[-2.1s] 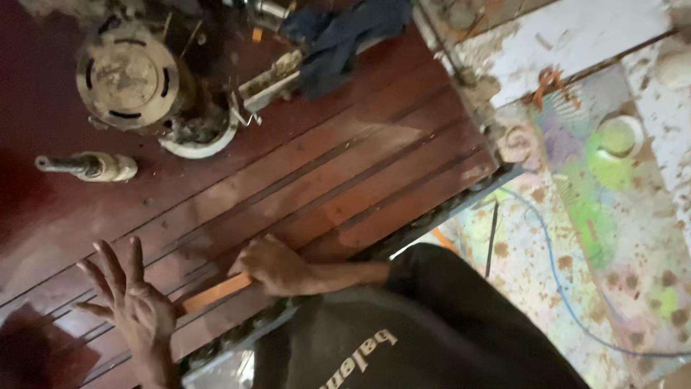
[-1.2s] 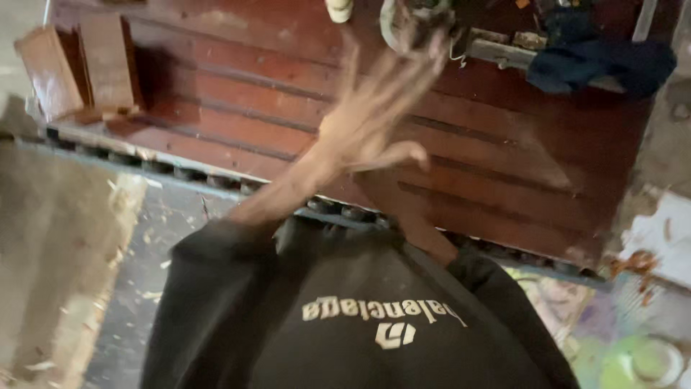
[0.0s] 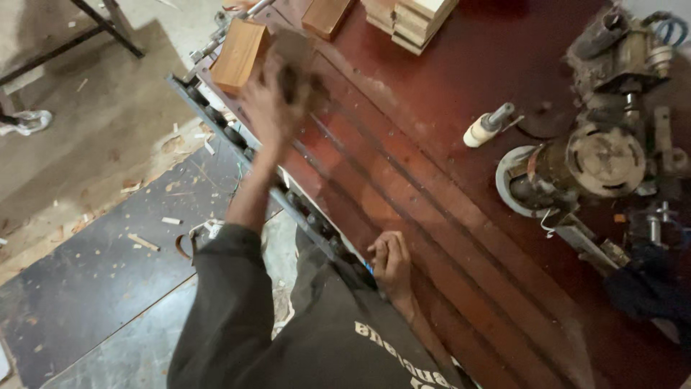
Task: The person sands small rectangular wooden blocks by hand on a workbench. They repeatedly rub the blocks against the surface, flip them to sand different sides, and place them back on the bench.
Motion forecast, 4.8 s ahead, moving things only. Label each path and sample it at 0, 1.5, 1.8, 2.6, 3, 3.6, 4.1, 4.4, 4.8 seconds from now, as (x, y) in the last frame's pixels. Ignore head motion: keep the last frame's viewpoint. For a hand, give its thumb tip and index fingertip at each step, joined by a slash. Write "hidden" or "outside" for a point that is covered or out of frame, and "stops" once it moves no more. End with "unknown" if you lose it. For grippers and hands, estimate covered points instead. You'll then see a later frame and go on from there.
dark brown wooden block: (292, 61) (190, 55) stops
tan wood-grain block: hidden hidden outside outside outside (346, 159) (453, 229) (477, 215) (477, 215)
left hand: (306, 84)/(275, 55) (292, 87)/(280, 48) (317, 82)/(307, 57) (342, 54)/(308, 31) (353, 23)/outside (355, 167)/(358, 156) (405, 267)/(426, 250) (435, 252)/(456, 204) (422, 249)/(453, 198)
right hand: (378, 238)/(375, 245) (362, 245)/(364, 248) (363, 251)/(362, 259) (358, 261)/(362, 269) (346, 245)/(349, 248) (364, 196)/(366, 164) (431, 249)/(471, 237) (435, 251)/(445, 213) (464, 248)/(498, 177)

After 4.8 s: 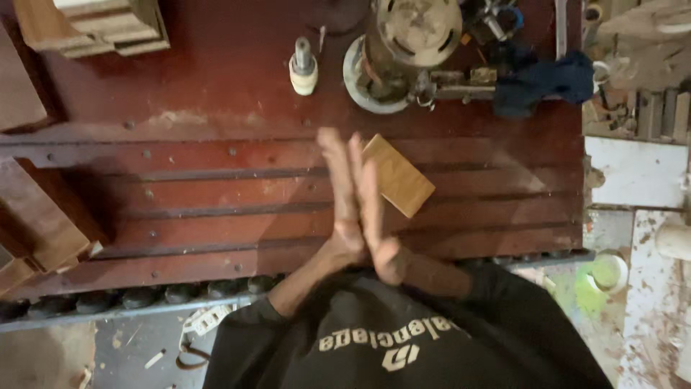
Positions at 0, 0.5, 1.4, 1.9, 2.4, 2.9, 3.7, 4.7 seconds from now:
tan wood-grain block: (397, 176) (397, 176) (397, 176) (348, 139) (367, 144) (382, 146) (264, 104) (250, 57)
left hand: (377, 249)/(364, 173) (383, 212)/(381, 194) (389, 236)/(398, 224) (329, 159)/(314, 137) (336, 163)/(322, 145) (353, 164)/(340, 154) (237, 91)/(237, 85) (267, 94)/(233, 67)
right hand: (410, 232)/(388, 138) (489, 162)/(425, 103) (420, 164)/(391, 124) (345, 165)/(352, 132) (350, 166)/(354, 134) (367, 167)/(367, 142) (257, 134)/(252, 120) (351, 174)/(348, 172)

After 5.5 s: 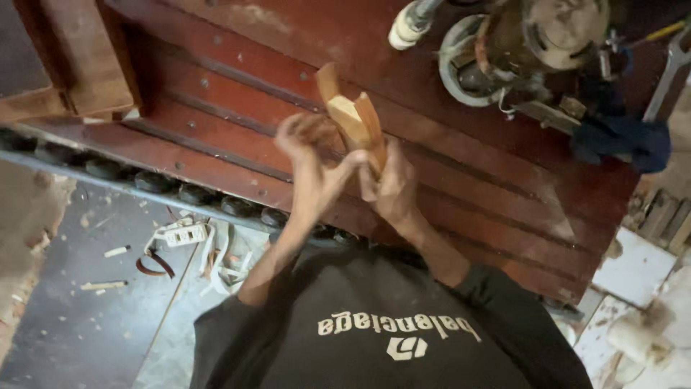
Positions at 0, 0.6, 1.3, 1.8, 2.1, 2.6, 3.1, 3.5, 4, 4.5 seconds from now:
tan wood-grain block: (356, 130) (328, 166) (359, 146) (368, 170) (364, 164) (356, 153) (402, 272) (398, 278) (392, 287) (383, 225)
left hand: (367, 155)/(301, 111) (349, 121)/(392, 89) (244, 109)/(281, 40) (372, 122)/(352, 59) (414, 165)/(402, 57) (321, 131)/(318, 79) (361, 295)/(366, 228) (366, 277)/(374, 245) (358, 266)/(366, 258) (314, 237)/(339, 215)
right hand: (356, 157)/(379, 130) (357, 197)/(356, 166) (344, 153)/(353, 137) (343, 175)/(344, 171) (342, 181)/(344, 166) (351, 182)/(359, 153) (406, 275)/(393, 233) (402, 284)/(386, 248) (394, 289)/(383, 261) (391, 236)/(388, 199)

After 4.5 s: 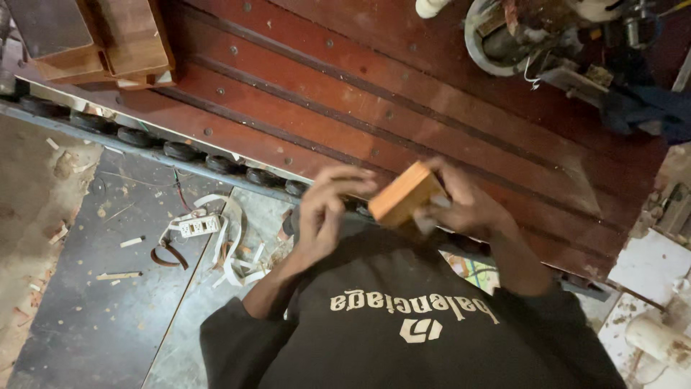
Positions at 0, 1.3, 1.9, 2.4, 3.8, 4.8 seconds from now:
tan wood-grain block: (408, 197) (403, 163) (382, 125) (366, 131) (376, 95) (340, 135)
left hand: (347, 203)/(370, 182) (396, 167)/(397, 151) (291, 80)/outside (485, 215)/(512, 146) (534, 154)/(525, 80) (426, 130)/(399, 34)
right hand: (417, 209)/(413, 170) (400, 202)/(387, 126) (394, 144)/(409, 129) (379, 152)/(396, 140) (392, 109)/(402, 103) (354, 152)/(375, 138)

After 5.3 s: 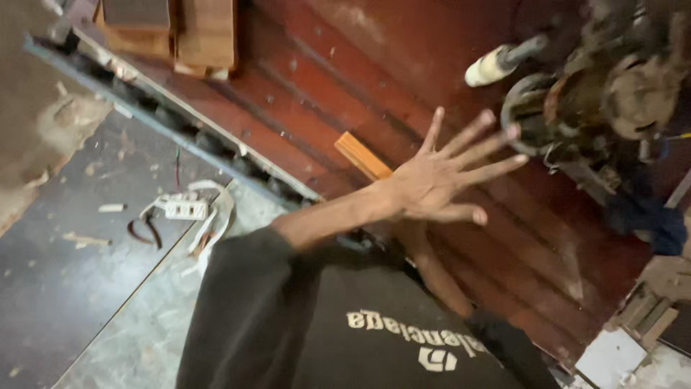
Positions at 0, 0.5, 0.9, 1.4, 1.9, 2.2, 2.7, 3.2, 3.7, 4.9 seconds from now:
tan wood-grain block: (369, 161) (372, 153) (380, 170) (373, 169) (439, 267) (417, 280) (446, 240) (425, 271) (447, 268) (433, 198)
left hand: (497, 226)/(530, 154) (488, 227)/(514, 171) (407, 99)/(406, 48) (461, 178)/(478, 172) (382, 287)/(411, 227) (387, 244)/(390, 243) (394, 283)/(401, 230) (421, 204)/(422, 204) (391, 281)/(422, 208) (389, 188)/(389, 172)
right hand: (391, 182)/(410, 164) (389, 175)/(411, 164) (382, 180)/(399, 177) (409, 180)/(425, 155) (411, 266)/(406, 232) (392, 279)/(396, 247) (452, 209)/(454, 185) (419, 228)/(422, 204) (424, 263)/(409, 222) (376, 183)/(409, 110)

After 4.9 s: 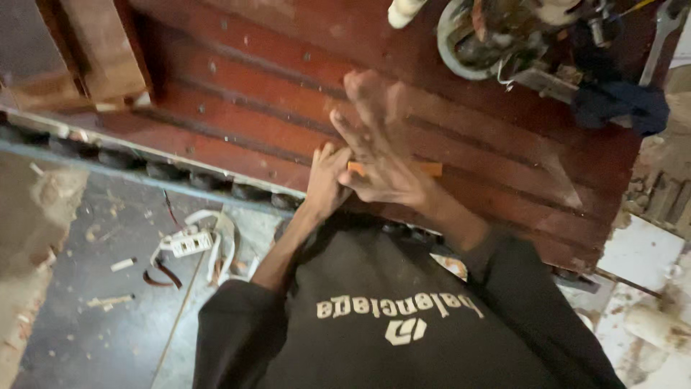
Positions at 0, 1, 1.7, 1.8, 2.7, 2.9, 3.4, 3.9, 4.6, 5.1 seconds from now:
tan wood-grain block: (397, 171) (370, 139) (330, 109) (248, 60) (92, 14) stops
white-faced wooden block: hidden hidden hidden hidden hidden (368, 89) (419, 105) (435, 109) (448, 110) (372, 50)
left hand: (361, 171)/(356, 155) (319, 146)/(310, 87) (365, 166)/(321, 104) (300, 113)/(252, 59) outside (375, 104)/(375, 34) (381, 120)/(380, 95) (401, 121)/(401, 99) (405, 118)/(394, 100) (337, 19)/outside
right hand: (326, 174)/(333, 91) (397, 143)/(423, 109) (382, 158)/(355, 114) (355, 164)/(330, 122) (395, 154)/(399, 115) (389, 102)/(374, 76) (406, 132)/(428, 90) (411, 128)/(433, 91) (421, 124)/(435, 95) (347, 70)/(356, 38)

